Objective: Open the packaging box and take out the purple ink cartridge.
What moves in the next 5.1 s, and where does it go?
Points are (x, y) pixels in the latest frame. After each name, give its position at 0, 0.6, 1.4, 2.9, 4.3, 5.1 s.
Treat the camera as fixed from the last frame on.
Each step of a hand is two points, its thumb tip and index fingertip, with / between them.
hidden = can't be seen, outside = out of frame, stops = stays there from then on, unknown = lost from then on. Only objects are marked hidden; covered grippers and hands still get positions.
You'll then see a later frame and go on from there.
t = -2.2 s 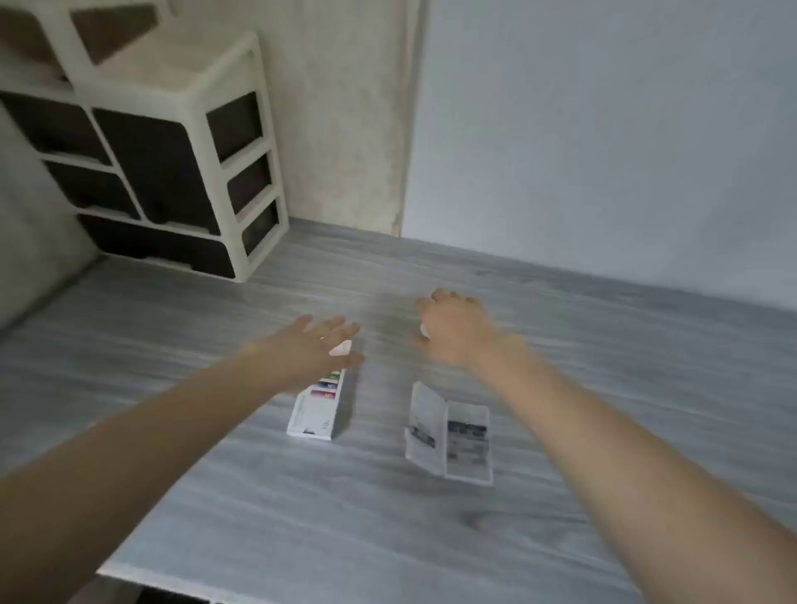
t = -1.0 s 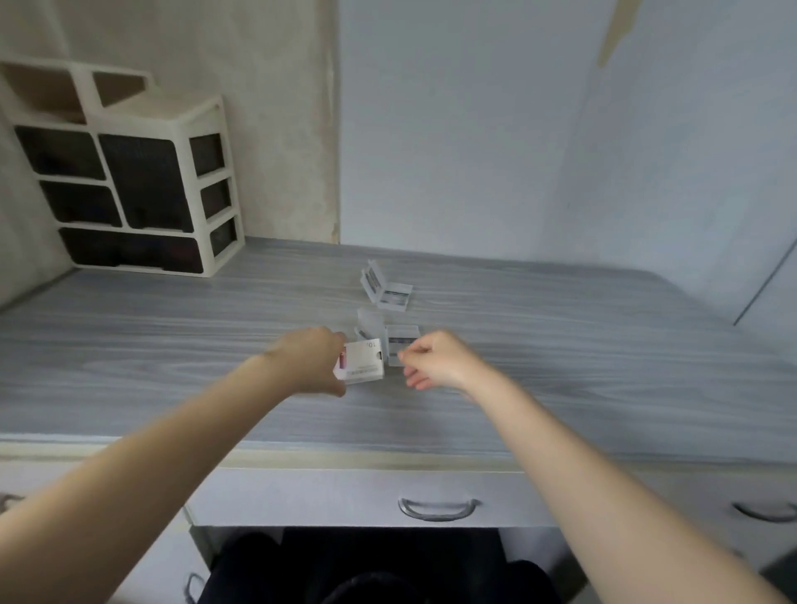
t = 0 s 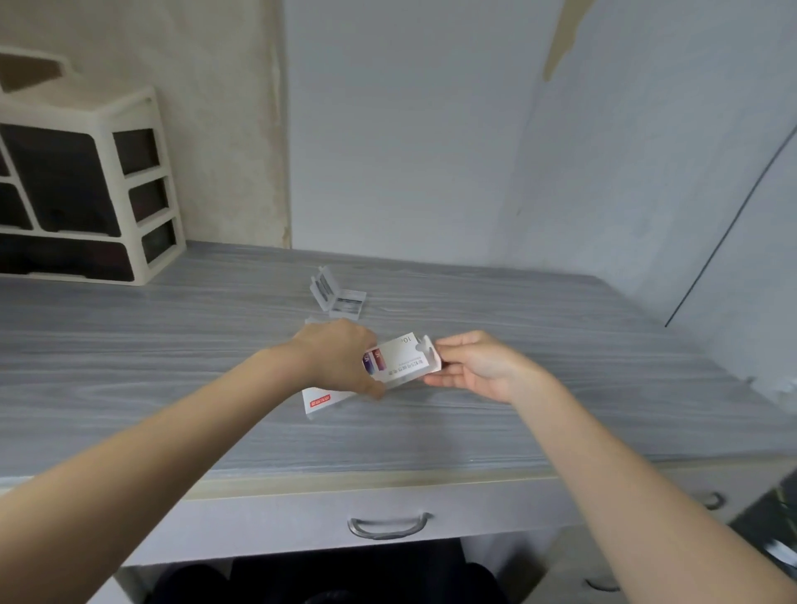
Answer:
white cardboard packaging box: (374, 371) (407, 354) (451, 325) (452, 313) stops
left hand: (386, 389)/(366, 364) (396, 375)/(398, 343) (443, 320)/(418, 310) (423, 331)/(423, 308) (428, 300)/(433, 299) (404, 295)/(403, 282)
right hand: (425, 354)/(414, 354) (418, 327)/(410, 340) (444, 341)/(440, 332) (446, 312)/(445, 307) (454, 310)/(449, 306) (444, 308)/(440, 304)

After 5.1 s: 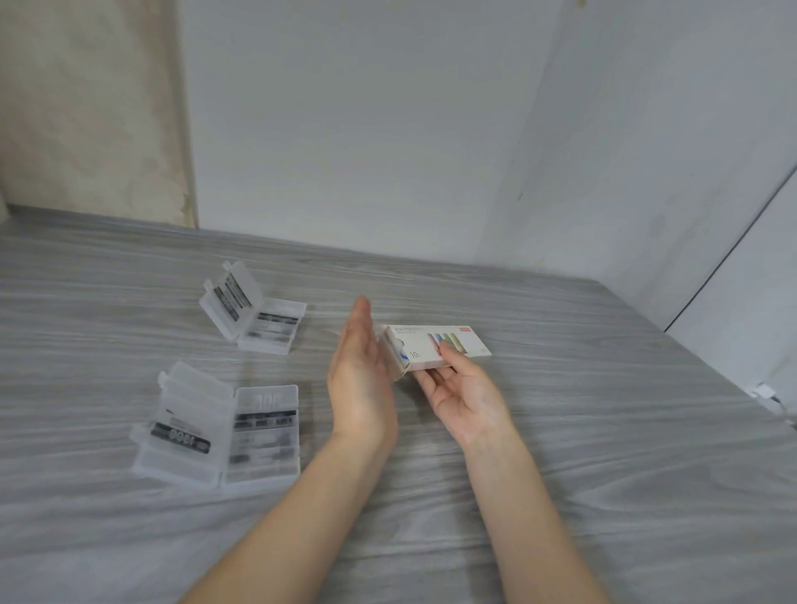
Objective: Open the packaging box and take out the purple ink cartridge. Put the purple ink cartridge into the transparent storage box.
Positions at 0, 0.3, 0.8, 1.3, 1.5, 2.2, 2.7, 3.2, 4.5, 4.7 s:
white cardboard packaging box: (436, 346) (438, 341) (442, 339) (452, 340) (449, 348) (446, 355) stops
pale blue-white cylindrical cartridge: hidden hidden (380, 365) hidden hidden hidden hidden hidden (257, 366) (240, 358)
pale blue-white cylindrical cartridge: hidden hidden (392, 361) (361, 355) (360, 358) (358, 354) (357, 356) (355, 360) (222, 327) (180, 331)
left hand: (365, 321)/(364, 297) (376, 325)/(408, 318) (364, 335)/(398, 340) (386, 353)/(393, 346) (383, 358)/(389, 347) (368, 361)/(373, 338) (365, 365)/(373, 339) (358, 371)/(370, 343) (257, 322)/(276, 295) (209, 331)/(229, 297)
right hand: (428, 341)/(423, 334) (426, 337)/(422, 328) (431, 335)/(428, 326) (438, 339)/(438, 331) (435, 344)/(438, 337) (436, 351)/(445, 357) (412, 351)/(417, 349) (418, 359)/(411, 359) (254, 366)/(241, 356) (236, 373)/(230, 362)

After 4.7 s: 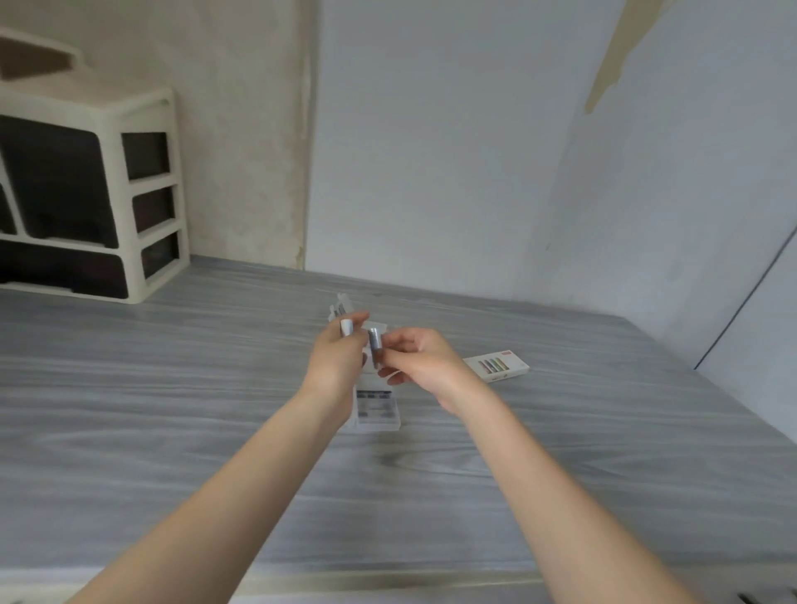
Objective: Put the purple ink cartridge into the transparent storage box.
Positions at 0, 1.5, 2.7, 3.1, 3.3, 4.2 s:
clear plastic hinged case: (371, 406) (350, 401) stops
pale blue-white cylindrical cartridge: (376, 346) (369, 391) stops
pale blue-white cylindrical cartridge: (347, 329) (304, 363) (375, 378) (373, 398) stops
left hand: (363, 329)/(371, 312) (319, 373)/(318, 356) (329, 364)/(328, 344) (324, 391)/(308, 366) (324, 394)/(312, 369) (335, 400)/(318, 362)
right hand: (374, 354)/(371, 348) (376, 389)/(366, 377) (384, 388)/(383, 380) (384, 398)/(380, 391) (381, 397)/(376, 390) (428, 368)/(420, 366)

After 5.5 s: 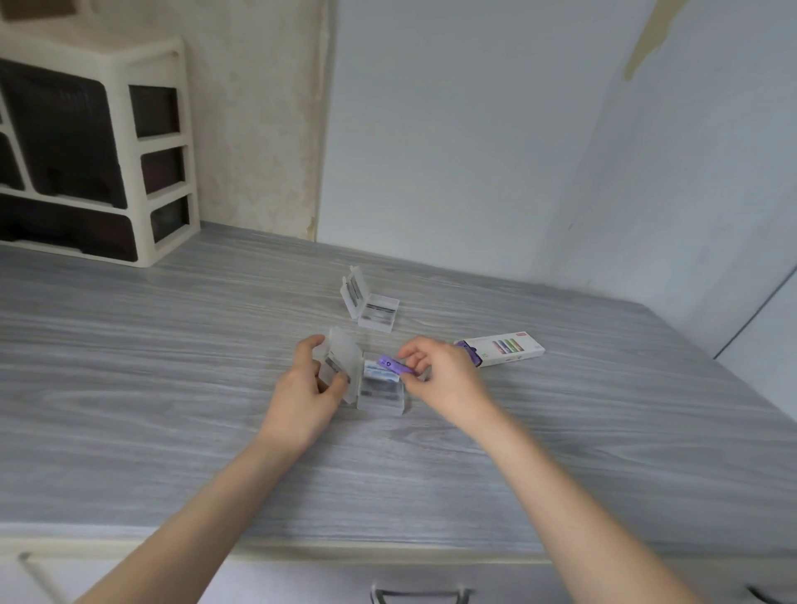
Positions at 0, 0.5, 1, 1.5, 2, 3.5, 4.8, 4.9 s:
purple cylindrical cartridge: (396, 366) (385, 386) (379, 385) (378, 384) (378, 384) (378, 384) hidden hidden
purple cylindrical cartridge: (453, 355) (453, 355) (453, 355) (453, 355) (421, 354) (371, 398) hidden hidden
left hand: (342, 373)/(326, 334) (342, 375)/(328, 337) (342, 375)/(328, 337) (342, 375)/(330, 338) (342, 373)/(329, 336) (336, 372)/(320, 335) (346, 397)/(355, 387) (346, 396)/(355, 388)
right hand: (406, 377)/(397, 362) (392, 386)/(380, 378) (392, 378)/(384, 370) (434, 364)/(427, 370) (433, 364)/(429, 369) (391, 380)/(384, 384) (377, 390)/(372, 370) (377, 397)/(372, 370)

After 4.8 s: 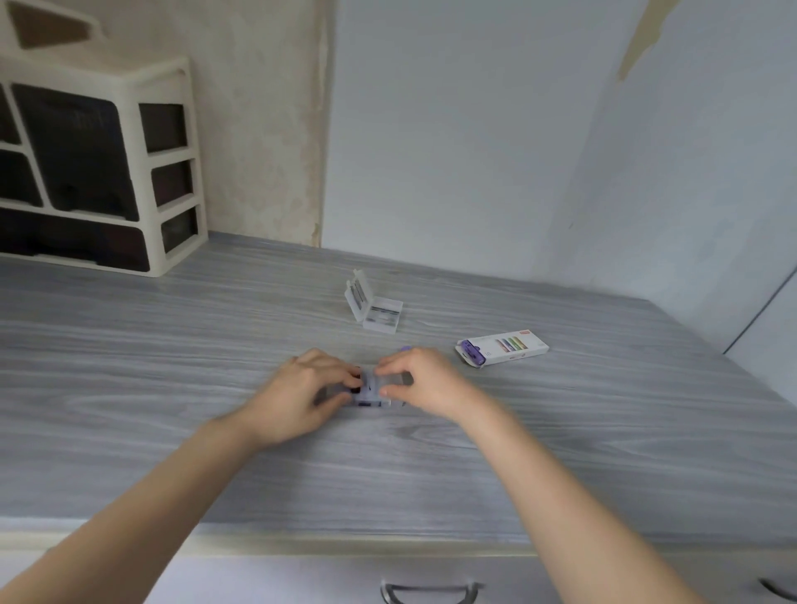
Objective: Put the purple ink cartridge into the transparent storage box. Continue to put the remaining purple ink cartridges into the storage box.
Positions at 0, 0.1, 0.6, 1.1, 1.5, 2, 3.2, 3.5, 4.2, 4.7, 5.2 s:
clear plastic hinged case: (367, 389) (366, 389) (362, 389) (359, 390) (338, 361) (261, 323) (259, 315) stops
clear plastic hinged case: (374, 306) (374, 306) (374, 306) (374, 306) (374, 306) (367, 303) (352, 355) (365, 377) stops
left hand: (351, 396)/(361, 387) (352, 396)/(360, 388) (351, 406)/(362, 394) (353, 407)/(357, 391) (328, 378)/(314, 354) (276, 342)/(235, 329) (291, 357)/(293, 326) (356, 329)/(339, 320) (368, 376)/(332, 330) (362, 380)/(352, 332) (361, 381)/(345, 335)
right hand: (382, 390)/(376, 370) (382, 397)/(377, 371) (381, 404)/(374, 385) (384, 398)/(371, 383) (387, 341)/(386, 345) (385, 323)/(380, 321) (386, 375)/(361, 373) (397, 395)/(375, 395) (435, 370)/(430, 358) (407, 367)/(407, 357) (431, 361)/(422, 354)

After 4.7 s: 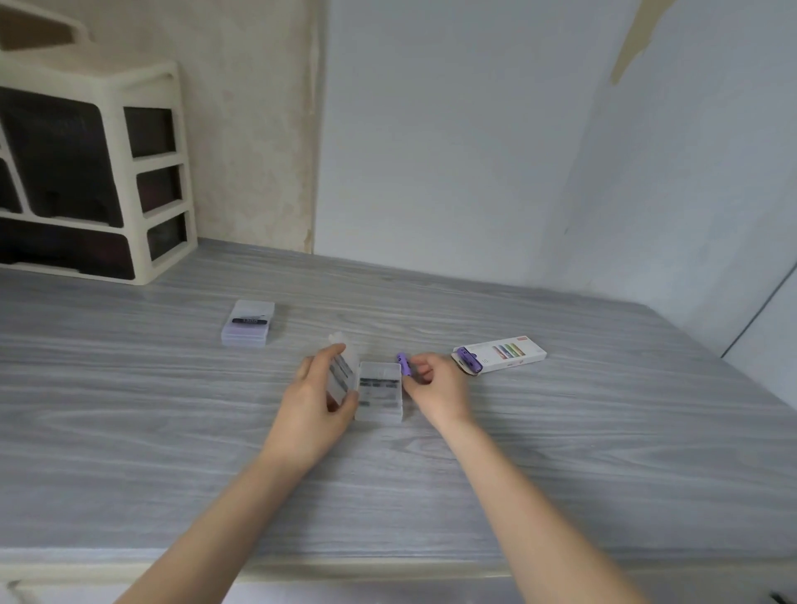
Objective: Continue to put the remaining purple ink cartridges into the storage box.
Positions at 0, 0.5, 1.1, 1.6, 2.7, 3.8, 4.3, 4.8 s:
purple cylindrical cartridge: (405, 365) (414, 365) (388, 371) (382, 375) stops
purple cylindrical cartridge: (468, 360) (468, 360) (468, 360) (468, 360) (465, 357) (406, 360) (386, 378) (384, 380)
left hand: (355, 389)/(345, 339) (354, 391)/(337, 342) (349, 393)/(351, 354) stops
right hand: (402, 375)/(403, 365) (427, 369)/(418, 362) (405, 373)/(398, 364) (400, 379)/(395, 371) (458, 364)/(474, 351) (415, 366)/(401, 354) (396, 375)/(379, 368) (394, 377)/(381, 370)

